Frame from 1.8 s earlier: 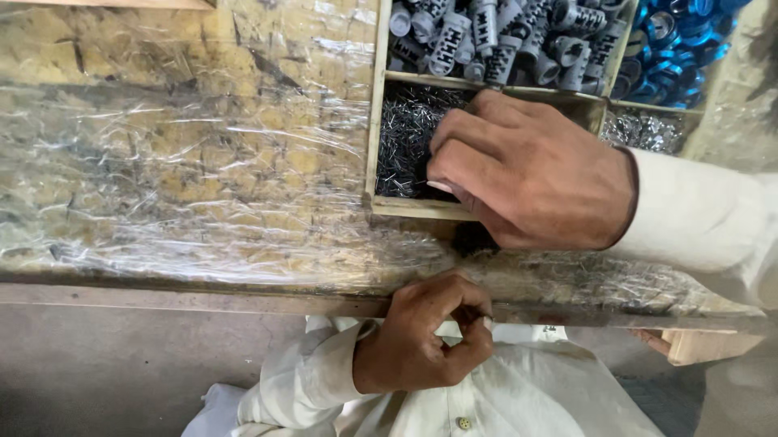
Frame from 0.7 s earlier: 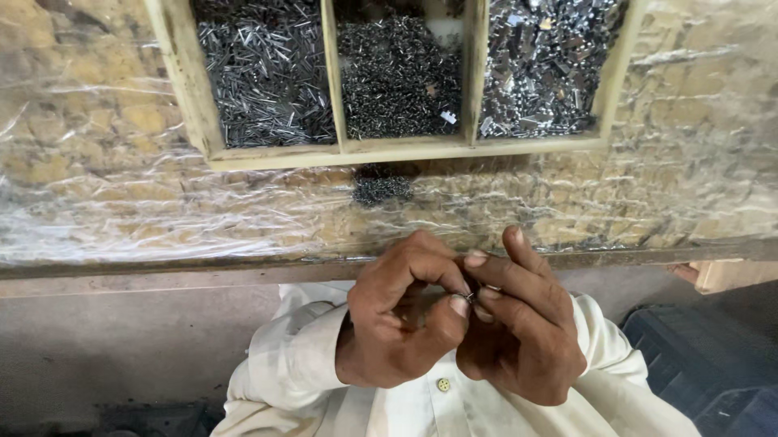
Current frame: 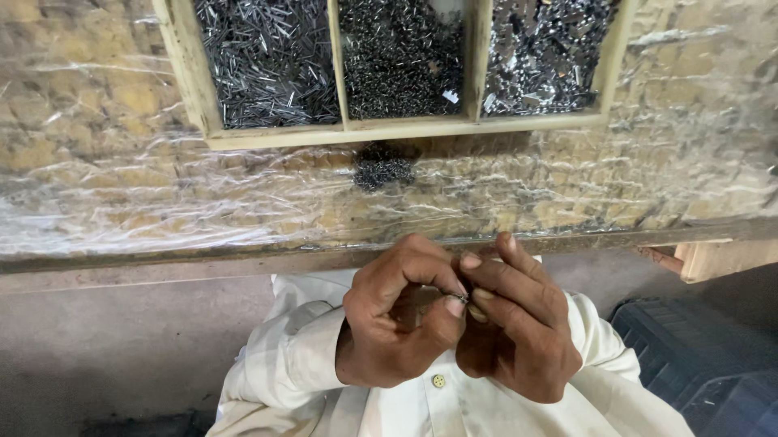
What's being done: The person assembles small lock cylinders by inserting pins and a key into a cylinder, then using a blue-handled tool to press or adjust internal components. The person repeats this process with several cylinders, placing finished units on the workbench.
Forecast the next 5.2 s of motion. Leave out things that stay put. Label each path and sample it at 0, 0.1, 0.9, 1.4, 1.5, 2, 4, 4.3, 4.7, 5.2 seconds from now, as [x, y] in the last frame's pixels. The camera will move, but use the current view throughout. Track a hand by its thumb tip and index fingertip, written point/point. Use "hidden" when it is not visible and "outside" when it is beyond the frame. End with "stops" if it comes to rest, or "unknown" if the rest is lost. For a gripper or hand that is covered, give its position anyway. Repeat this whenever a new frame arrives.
grey lock cylinder: hidden hidden hidden hidden [331, 157] [453, 293] hidden hidden hidden [431, 283]
blue cylinder cap: hidden hidden hidden hidden hidden hidden hidden hidden [493, 276] [448, 277]
small metal shutter piece: [466, 299] [464, 298] [430, 270] [413, 264] [397, 285] [429, 317] hidden hidden hidden hidden
left hand: [453, 299]/[452, 289] [452, 300]/[452, 289] [418, 273]/[420, 268] [399, 270]/[401, 258] [389, 285]/[389, 274] [409, 311]/[419, 308] [447, 273]/[443, 271] [443, 278]/[447, 271] [438, 277]/[435, 267] [421, 277]/[423, 258]
right hand: [478, 292]/[486, 284] [473, 292]/[493, 284] [448, 292]/[461, 225] outside [360, 174]/[321, 166] [475, 295]/[462, 269] outside unknown

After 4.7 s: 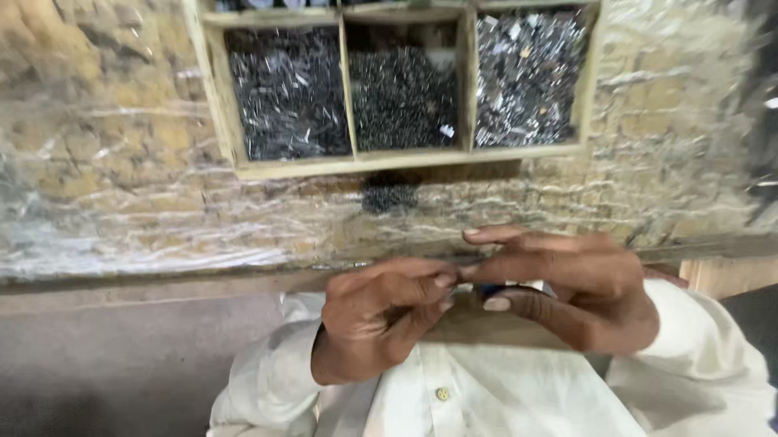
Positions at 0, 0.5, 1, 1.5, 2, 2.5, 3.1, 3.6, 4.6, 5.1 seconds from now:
grey lock cylinder: hidden [438, 300] [462, 351] [453, 329] [444, 309] [433, 294] hidden hidden [627, 83] [627, 83]
blue cylinder cap: [491, 291] [453, 295] [479, 368] [471, 319] [457, 311] [446, 292] hidden hidden [649, 77] [649, 77]
black-headed keys on a ring: hidden hidden hidden hidden [610, 118] [551, 273] [472, 309] [522, 251] [665, 84] [665, 84]
left hand: [440, 294]/[436, 283] [424, 294]/[425, 275] [460, 370]/[459, 313] [436, 330]/[442, 311] [448, 320]/[450, 295] [447, 301]/[453, 271] [438, 312]/[450, 283] [456, 312]/[438, 261] [421, 337]/[424, 321] [411, 320]/[399, 306]
right hand: [498, 287]/[483, 250] [469, 300]/[468, 270] [490, 344]/[499, 338] [591, 204]/[660, 149] [604, 142]/[639, 101] [540, 266]/[540, 245] [501, 317]/[492, 297] [544, 152]/[537, 133] [488, 303]/[486, 261] [486, 238]/[446, 209]

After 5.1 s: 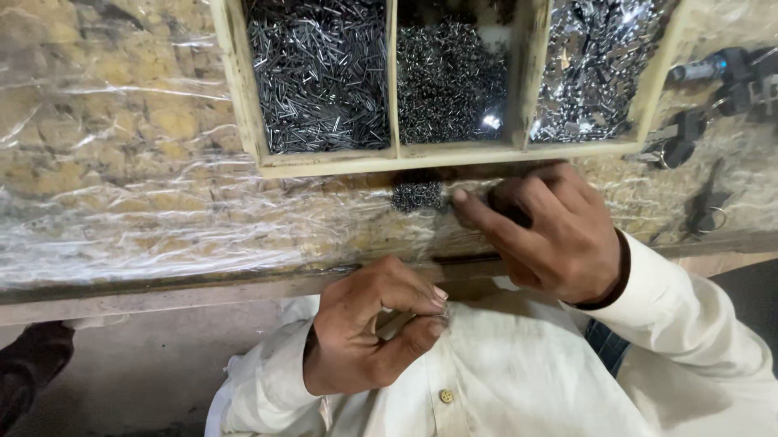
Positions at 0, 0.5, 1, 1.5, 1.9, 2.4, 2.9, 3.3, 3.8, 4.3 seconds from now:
small metal shutter piece: [444, 318] [450, 327] [467, 319] [485, 305] [442, 317] [445, 286] [444, 283] [427, 293] [483, 289] [495, 296]
left hand: [442, 323]/[429, 308] [440, 317]/[440, 312] [451, 308]/[446, 302] [471, 308]/[469, 301] [438, 303]/[434, 295] [440, 285]/[436, 277] [438, 279]/[431, 272] [420, 282]/[421, 278] [470, 290]/[469, 283] [481, 295]/[479, 287]
right hand: [510, 232]/[473, 202] [507, 240]/[513, 225] [516, 304]/[509, 291] [517, 304]/[515, 297] [507, 270]/[485, 227] [405, 142]/[377, 113] [418, 149]/[396, 113] [490, 213]/[484, 217] [511, 281]/[517, 282] [496, 282]/[517, 273]

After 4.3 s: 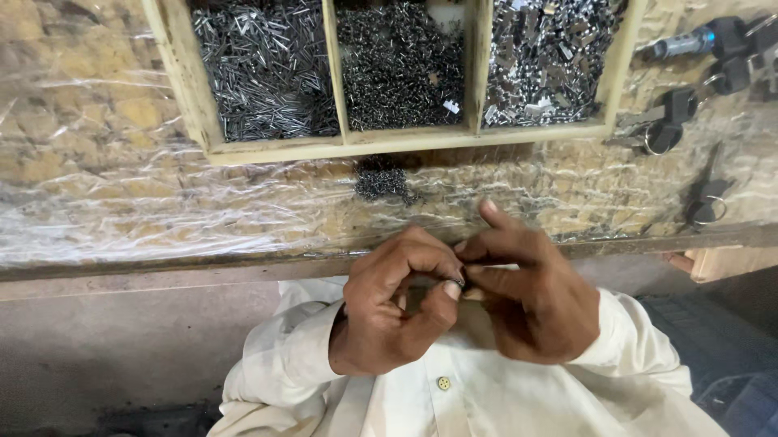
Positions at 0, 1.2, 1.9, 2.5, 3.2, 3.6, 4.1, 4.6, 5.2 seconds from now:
grey lock cylinder: hidden hidden [478, 310] [476, 330] hidden hidden [449, 286] [483, 337] [444, 282]
blue cylinder cap: hidden hidden hidden hidden hidden [540, 216] [470, 284] [499, 347] [462, 283]
black-headed keys on a ring: [680, 106] [680, 106] [680, 106] [680, 106] [680, 106] [680, 106] [680, 106] [680, 106] [697, 107]
small metal shutter piece: [463, 286] [437, 267] [448, 313] [463, 327] hidden hidden hidden hidden hidden
left hand: [451, 285]/[448, 277] [418, 271]/[421, 262] [425, 312]/[427, 309] [441, 340]/[428, 338] [436, 300]/[439, 287] [442, 293]/[445, 286] [435, 279]/[436, 270] [479, 341]/[498, 300] [451, 294]/[448, 271]

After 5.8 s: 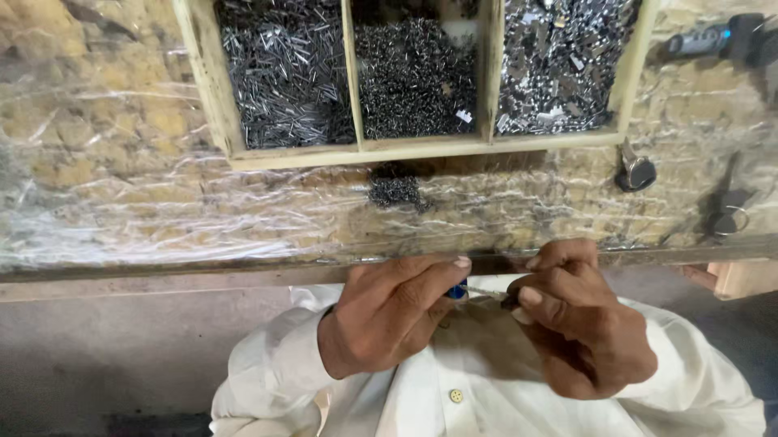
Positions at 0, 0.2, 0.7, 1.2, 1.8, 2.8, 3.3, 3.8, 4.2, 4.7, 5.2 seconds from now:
grey lock cylinder: hidden hidden hidden [639, 125] hidden hidden [658, 24] stops
blue cylinder cap: [457, 289] [460, 296] [469, 314] hidden hidden hidden [651, 51] stops
black-headed keys on a ring: [513, 297] [498, 302] [497, 311] hidden hidden hidden hidden [660, 86] stops
small metal shutter piece: hidden hidden hidden hidden hidden hidden hidden hidden [528, 216] [479, 338] [433, 329]
left hand: [455, 299]/[457, 269] [469, 317]/[473, 290] [468, 311]/[473, 292] [477, 310]/[449, 240] [469, 307]/[452, 263] [474, 301]/[460, 263] [473, 302]/[458, 260] [468, 308]/[451, 263] [454, 317]/[442, 276] [467, 349]/[478, 332] [425, 333]/[423, 325]
right hand: [515, 301]/[532, 284] [529, 325]/[522, 314] [508, 316]/[520, 320] [676, 169]/[669, 126] [608, 134]/[589, 105] [609, 107]/[607, 95] [638, 114]/[635, 102] [556, 210]/[562, 194] [559, 249]/[561, 227] [506, 342]/[513, 317] [473, 288]/[460, 244]

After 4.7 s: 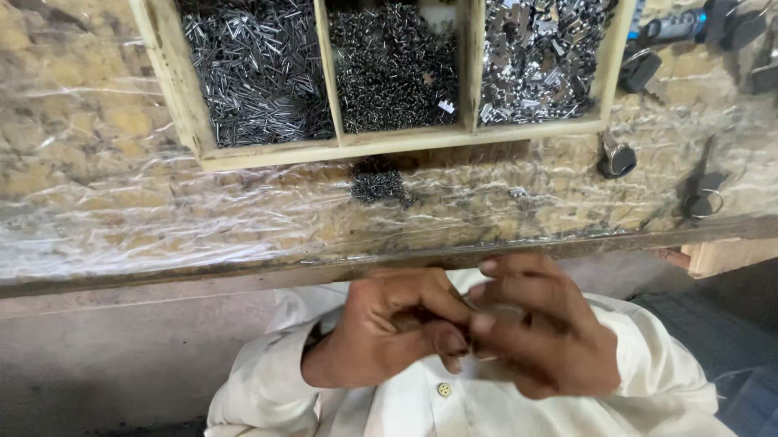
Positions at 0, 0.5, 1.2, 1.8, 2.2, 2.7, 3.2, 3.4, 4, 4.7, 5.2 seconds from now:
small metal shutter piece: [469, 330] [423, 324] [413, 307] [452, 295] [469, 303] hidden hidden hidden hidden hidden [452, 265]
left hand: [458, 341]/[468, 324] [415, 328]/[412, 319] [400, 297]/[400, 288] [441, 300]/[434, 290] [454, 308]/[452, 302] [396, 288]/[393, 276] [391, 255]/[387, 251] [371, 238]/[367, 230] [338, 218]/[332, 208] [383, 272]/[389, 259] [441, 269]/[444, 261]
right hand: [496, 332]/[503, 307] [461, 280]/[446, 236] [461, 227]/[458, 213] [477, 293]/[473, 287] [490, 300]/[486, 296] [337, 230]/[314, 196] [335, 149]/[299, 112] [279, 176]/[239, 127] [262, 160]/[227, 119] [496, 286]/[495, 292] [474, 260]/[481, 262]

